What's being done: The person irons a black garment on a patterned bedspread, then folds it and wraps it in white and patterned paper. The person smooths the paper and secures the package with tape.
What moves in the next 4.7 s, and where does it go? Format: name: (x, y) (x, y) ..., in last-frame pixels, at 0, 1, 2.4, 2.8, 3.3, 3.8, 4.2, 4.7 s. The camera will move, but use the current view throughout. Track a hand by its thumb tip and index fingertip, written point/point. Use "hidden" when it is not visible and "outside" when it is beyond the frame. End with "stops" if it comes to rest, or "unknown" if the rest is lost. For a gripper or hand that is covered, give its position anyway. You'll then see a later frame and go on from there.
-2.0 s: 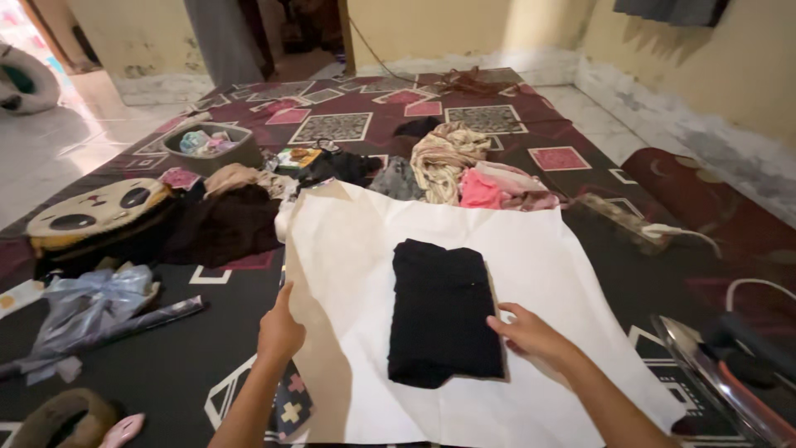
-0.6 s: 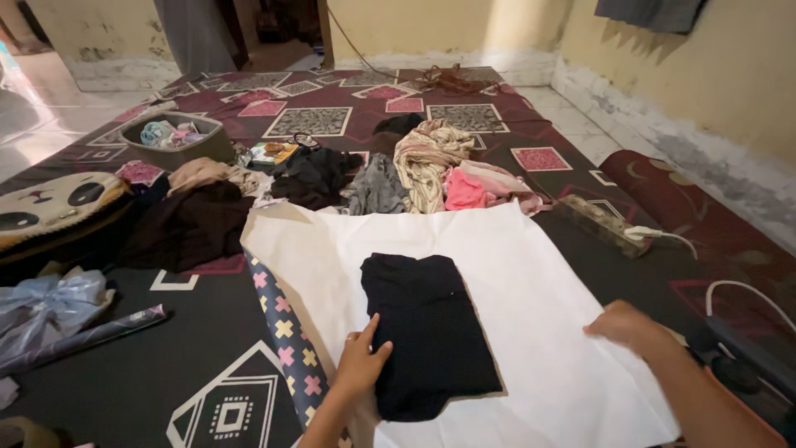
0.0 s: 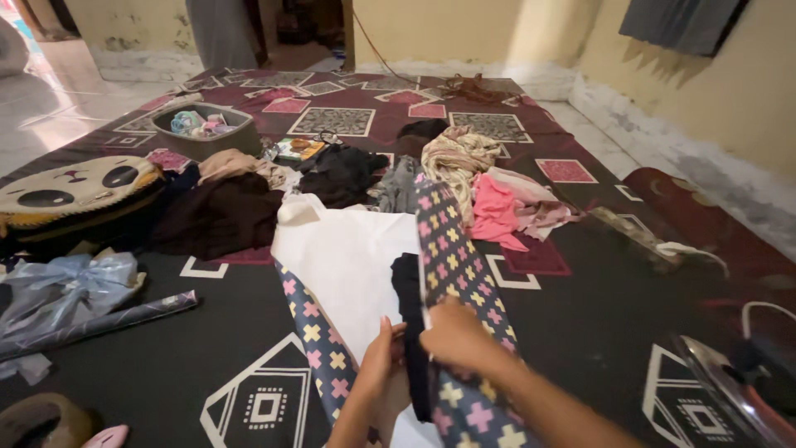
folded black garment: (412, 326) (462, 326) hidden hidden hidden hidden hidden hidden
navy wrapping paper with pink and yellow crosses: (398, 317) (463, 315) (404, 322) (406, 348) (419, 353) (414, 346) (425, 345) (448, 352)
left hand: (383, 321)/(410, 325) (534, 365)/(513, 329) (404, 323)/(406, 333) (404, 326)/(404, 335) (397, 323)/(398, 339) (394, 324)/(401, 339) (417, 333)/(423, 350) (441, 374)/(424, 372)
right hand: (425, 332)/(432, 320) (520, 287)/(504, 288) (444, 355)/(452, 306) outside/(503, 406) outside (506, 331)/(513, 317) (508, 336)/(531, 322) (475, 361)/(482, 327)

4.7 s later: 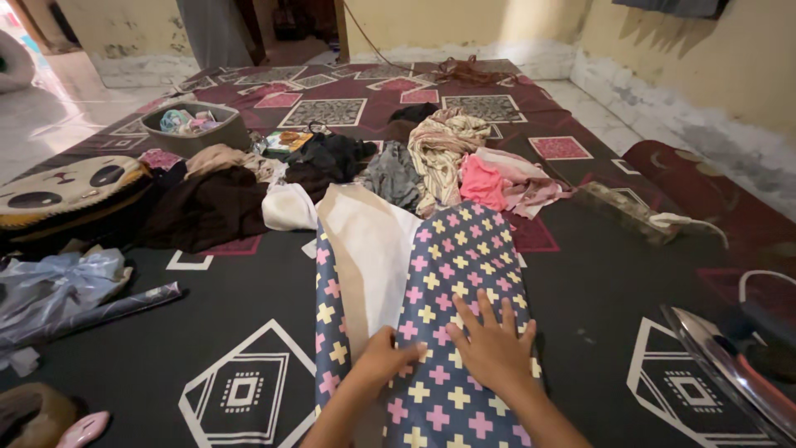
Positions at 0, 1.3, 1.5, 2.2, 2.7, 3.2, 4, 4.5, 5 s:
navy wrapping paper with pink and yellow crosses: (425, 324) (418, 296) (417, 301) (430, 354) (426, 344) (422, 326) (415, 296) (411, 286) (413, 303)
left hand: (420, 346)/(406, 345) (423, 248)/(418, 219) (441, 277)/(440, 245) (451, 345)/(439, 313) (426, 323)/(412, 303) (432, 324)/(410, 305) (434, 325)/(409, 306) (435, 342)/(413, 320) (436, 340)/(412, 317)
right hand: (449, 330)/(457, 297) (441, 341)/(450, 301) (446, 339)/(458, 306) (475, 412)/(504, 350) (482, 376)/(514, 319) (486, 326)/(503, 293) (467, 256)/(479, 243) (491, 208)/(488, 214) (496, 207)/(496, 213)

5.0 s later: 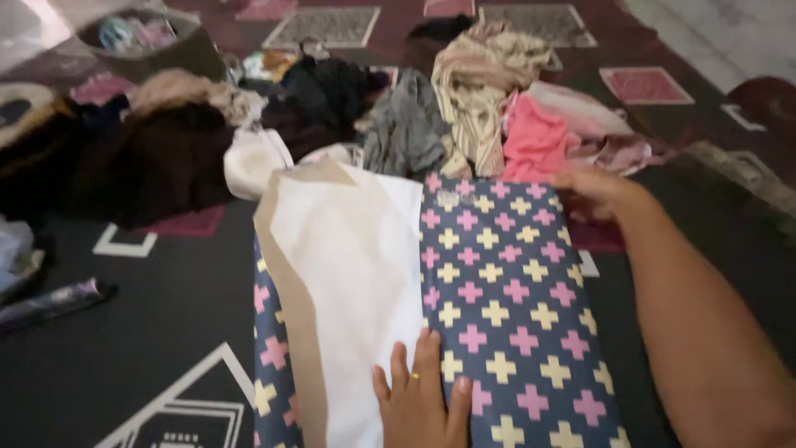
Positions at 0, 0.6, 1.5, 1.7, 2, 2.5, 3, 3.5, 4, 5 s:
navy wrapping paper with pink and yellow crosses: (429, 311) (442, 329) (453, 414) (451, 436) (446, 410) (429, 441) (488, 405) (502, 381) (497, 364) (507, 362)
left hand: (460, 382)/(427, 341) (475, 376)/(438, 330) (465, 382)/(431, 336) (457, 387)/(424, 343) (433, 372)/(412, 331) (241, 388)/(223, 373) (499, 337)/(498, 340) (451, 345)/(435, 314) (403, 346)/(432, 330) (446, 352)/(450, 315)
right hand: (549, 181)/(547, 189) (565, 167)/(566, 175) outside outside (454, 433)/(453, 370) outside/(448, 382) (465, 430)/(464, 370) (457, 439)/(462, 384) (436, 447)/(446, 394) (473, 424)/(492, 388)

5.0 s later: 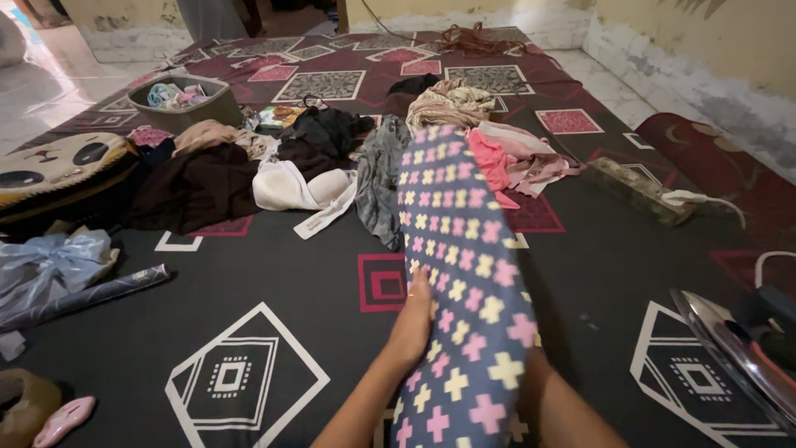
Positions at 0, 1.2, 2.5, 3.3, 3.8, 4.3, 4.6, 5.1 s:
navy wrapping paper with pink and yellow crosses: (466, 292) (499, 314) (489, 279) (494, 326) (492, 312) (506, 277) (516, 220) (465, 319)
left hand: (423, 282)/(427, 267) (484, 326)/(452, 280) (494, 331)/(458, 280) outside (432, 314)/(409, 295) (438, 291)/(422, 272) (353, 251)/(388, 252) (321, 297)/(315, 296)
right hand: (445, 334)/(459, 318) (586, 392)/(565, 379) (424, 263)/(414, 246) (498, 319)/(498, 282) (533, 316)/(536, 312) (514, 243)/(511, 222) (498, 225)/(497, 203) (480, 379)/(470, 359)

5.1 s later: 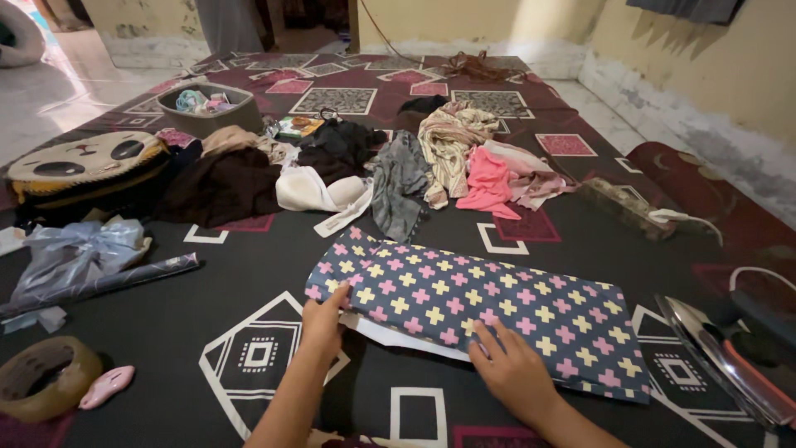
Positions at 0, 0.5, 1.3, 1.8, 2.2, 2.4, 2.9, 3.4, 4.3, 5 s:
navy wrapping paper with pink and yellow crosses: (473, 309) (479, 315) (475, 312) (475, 315) (477, 318) (483, 316) (482, 306) (480, 294) (481, 296) (476, 304)
left hand: (344, 285)/(337, 285) (332, 318)/(327, 292) (332, 311)/(330, 296) (347, 317)/(308, 273) (312, 322)/(267, 312) (298, 311)/(261, 294) (431, 372)/(434, 327) (480, 281)/(478, 257) (439, 378)/(438, 345) (437, 363)/(442, 350)
right hand: (485, 360)/(476, 342) (496, 362)/(487, 349) (501, 360)/(492, 351) (502, 362)/(491, 351) (504, 363)/(482, 345) (502, 364)/(481, 347) (513, 386)/(498, 364) (476, 282)/(484, 260) (498, 383)/(501, 355) (497, 370)/(497, 347)

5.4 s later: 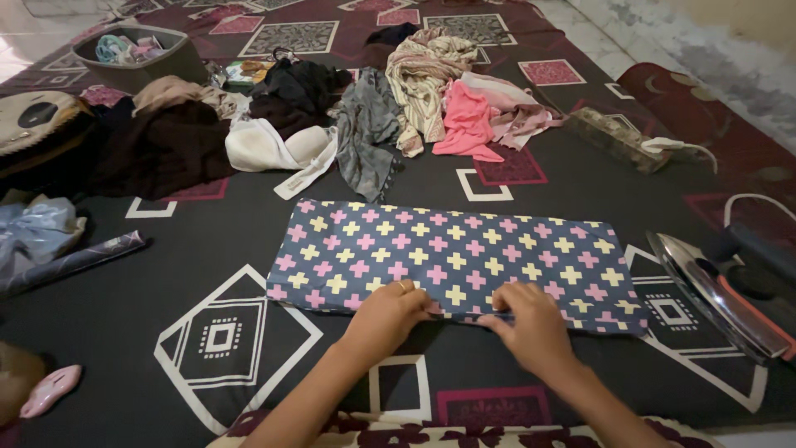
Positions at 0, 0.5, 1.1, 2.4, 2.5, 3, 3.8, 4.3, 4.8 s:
navy wrapping paper with pink and yellow crosses: (454, 265) (455, 268) (417, 284) (99, 328) (99, 328) (386, 286) (448, 266) (452, 263) (455, 262)
small piece of clear tape: hidden hidden hidden outside (48, 322) (438, 242) (455, 286) (455, 292) hidden
left hand: (428, 314)/(424, 306) (455, 317)/(460, 312) (317, 302)/(312, 304) outside outside (371, 321)/(365, 300) (443, 309)/(447, 293) stops
right hand: (482, 321)/(499, 310) (491, 322)/(498, 315) (407, 297)/(408, 282) outside (68, 316)/(72, 322) (448, 235)/(447, 241) (462, 321)/(472, 309) (459, 314)/(470, 294) (465, 290)/(469, 264)

